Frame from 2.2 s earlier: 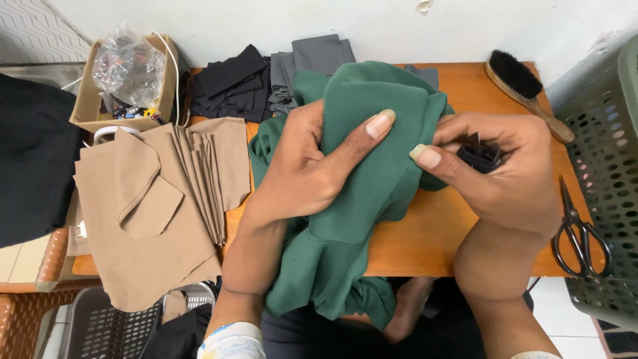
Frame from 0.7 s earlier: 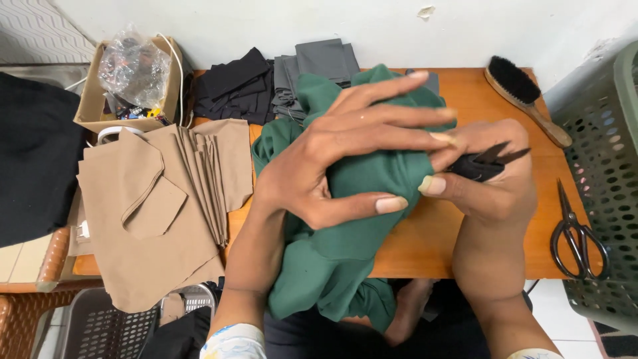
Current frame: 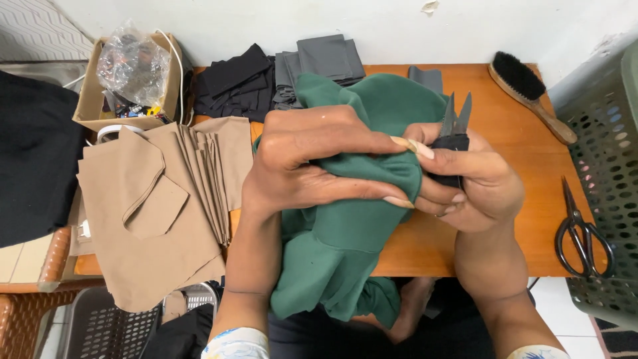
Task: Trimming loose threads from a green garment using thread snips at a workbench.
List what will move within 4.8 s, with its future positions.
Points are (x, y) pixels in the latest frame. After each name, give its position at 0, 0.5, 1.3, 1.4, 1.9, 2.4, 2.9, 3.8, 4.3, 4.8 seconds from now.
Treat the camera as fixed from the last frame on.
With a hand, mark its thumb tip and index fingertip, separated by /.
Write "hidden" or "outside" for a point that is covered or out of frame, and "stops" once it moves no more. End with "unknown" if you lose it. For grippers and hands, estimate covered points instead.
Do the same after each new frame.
green garment: (351, 175) (356, 174) (358, 205) (360, 207) (367, 210) (371, 195) (389, 182) (381, 203) (380, 199) (379, 206)
black thread snips: (452, 142) (462, 150) (479, 151) (487, 151) (500, 191) (497, 157) (543, 112) (537, 136) (501, 129) (492, 137)
left hand: (403, 201)/(398, 146) (399, 198)/(405, 150) (400, 179)/(397, 158) (406, 178)/(398, 162) (405, 192)/(402, 168) (423, 156)/(415, 134) (435, 106)/(433, 84) (426, 178)/(421, 168) (440, 175)/(444, 108) (437, 168)/(425, 131)
right hand: (425, 154)/(411, 163) (427, 162)/(418, 173) (432, 154)/(426, 150) (467, 158)/(433, 132) (465, 218)/(441, 146) (458, 133)/(438, 133) (499, 92)/(483, 100) (471, 129)/(469, 124) (467, 135)/(471, 127) (464, 137)/(474, 140)

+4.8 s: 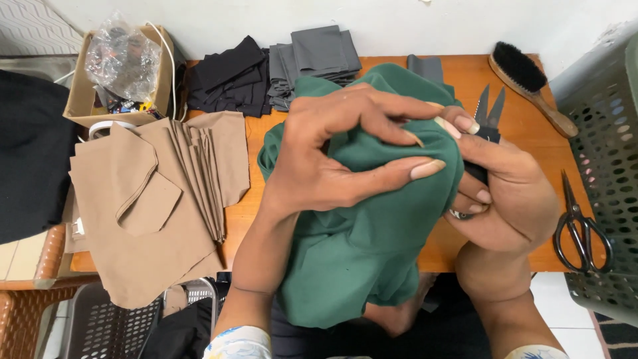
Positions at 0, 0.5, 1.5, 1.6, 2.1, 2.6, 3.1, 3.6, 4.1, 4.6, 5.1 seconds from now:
green garment: (367, 204) (369, 200) (365, 206) (367, 202) (368, 209) (371, 209) (370, 213) (368, 213) (369, 213) (368, 196) (366, 191)
black thread snips: (484, 133) (496, 123) (485, 128) (500, 127) (540, 195) (514, 184) (513, 188) (510, 194) (513, 199) (524, 171) (485, 162)
left hand: (424, 166)/(412, 128) (421, 166)/(416, 121) (420, 168)/(418, 131) (413, 163)/(411, 132) (408, 165)/(404, 142) (407, 179)/(412, 149) (405, 183)/(414, 154) (402, 184)/(415, 156) (403, 185)/(413, 153) (396, 151)/(392, 129) (399, 130)/(392, 114)
right hand: (456, 133)/(466, 136) (456, 124)/(454, 118) (458, 127)/(450, 121) (464, 126)/(454, 105) (551, 201)/(530, 129) (477, 199)/(477, 165) (472, 201)/(470, 168) (466, 187)/(460, 169) (462, 183)/(457, 174) (493, 177)/(500, 127) (436, 162)/(435, 170)

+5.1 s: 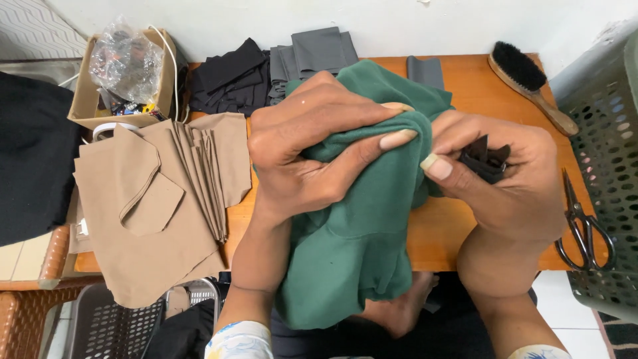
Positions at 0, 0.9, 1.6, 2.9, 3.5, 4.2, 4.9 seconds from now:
green garment: (367, 189) (373, 190) (375, 187) (374, 192) (378, 192) (379, 193) (387, 204)
black thread snips: (484, 160) (530, 132) (534, 137) (514, 202) (532, 197) (547, 186) (521, 169)
left hand: (399, 128)/(391, 112) (435, 191)/(366, 180) (433, 166)/(398, 182) (425, 153)/(397, 175) (425, 151)/(389, 178) (427, 147)/(401, 182) (415, 131)/(406, 177)
right hand: (436, 160)/(435, 168) (485, 113)/(472, 118) (482, 121)/(470, 125) (458, 148)/(455, 145) (489, 144)/(483, 158) (507, 140)/(492, 150) (496, 178)/(495, 127)

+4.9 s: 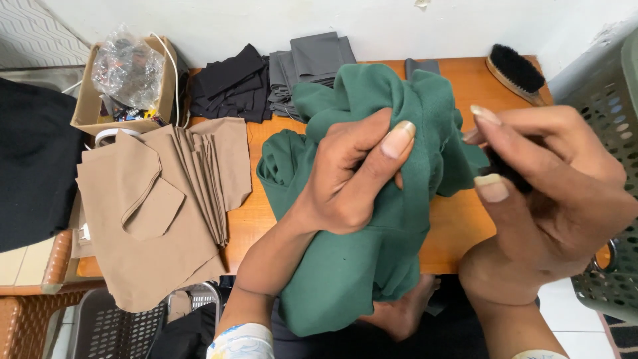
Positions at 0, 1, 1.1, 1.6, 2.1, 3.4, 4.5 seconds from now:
green garment: (377, 204) (375, 207) (375, 207) (376, 207) (376, 208) (373, 205) (360, 183)
black thread snips: (508, 170) (504, 169) (505, 168) (507, 174) (519, 173) (481, 212) (436, 202)
left hand: (402, 133)/(395, 178) (404, 140)/(396, 182) (404, 139)/(397, 183) (404, 141)/(399, 185) (402, 139)/(393, 184) (386, 132)/(351, 163) (304, 88)/(337, 91)
right hand: (485, 179)/(483, 129) (450, 178)/(451, 154) (451, 179)/(449, 154) (450, 179)/(446, 159) (478, 197)/(471, 161) (430, 176)/(435, 183) (380, 235)/(387, 186)

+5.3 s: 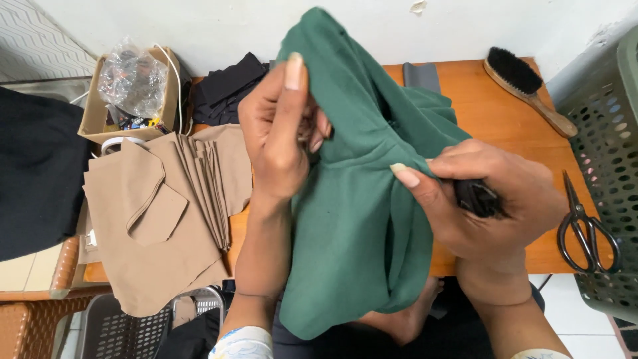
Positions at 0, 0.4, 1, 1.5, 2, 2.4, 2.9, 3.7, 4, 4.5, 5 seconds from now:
green garment: (361, 179) (348, 192) (355, 188) (354, 173) (356, 170) (362, 185) (363, 172) (350, 163) (361, 160) (369, 141) (371, 176)
black thread snips: (477, 197) (409, 233) (445, 199) (460, 306) (436, 177) (473, 164) (499, 164) (431, 177) (483, 160) (493, 137) (466, 142)
left hand: (312, 77)/(315, 135) (352, 106)/(318, 154) (364, 111)/(320, 157) (333, 79)/(302, 130) (319, 78)/(308, 125) (391, 159)/(348, 168) (347, 130)/(340, 129) (313, 82)/(307, 65) (309, 68)/(292, 47) (410, 190)/(369, 185) (377, 140)/(350, 165)
right hand: (398, 164)/(429, 171) (363, 191)/(379, 197) (401, 157)/(405, 153) (441, 316)/(423, 323) (384, 197)/(405, 178) (418, 144)/(430, 144) (437, 143)/(450, 148) (383, 200)/(423, 186) (432, 141)/(445, 151) (441, 109)/(443, 125) (416, 133)/(419, 139)

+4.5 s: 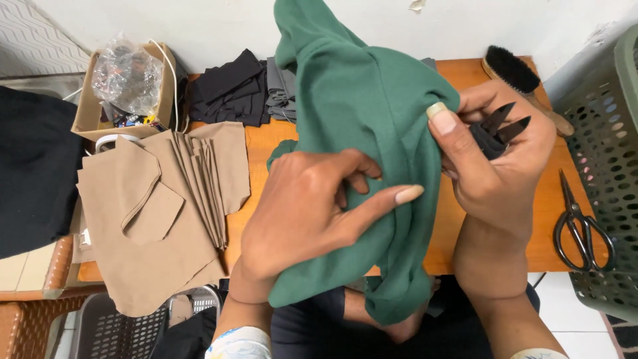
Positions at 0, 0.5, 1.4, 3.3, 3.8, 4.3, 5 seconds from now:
green garment: (369, 140) (371, 174) (371, 179) (399, 164) (395, 167) (381, 166) (377, 177)
black thread snips: (493, 136) (466, 141) (492, 141) (570, 95) (556, 128) (530, 136) (520, 137)
left hand: (410, 189)/(368, 184) (378, 138)/(350, 164) (401, 158)/(362, 178) outside (409, 275)/(391, 256) (434, 238)/(423, 231) (432, 290)/(416, 294)
right hand: (442, 107)/(443, 123) (416, 131)/(419, 137) (441, 109)/(441, 118) (517, 63)/(510, 80) (502, 103)/(488, 117) (472, 114)/(464, 116) (461, 119)/(457, 121)

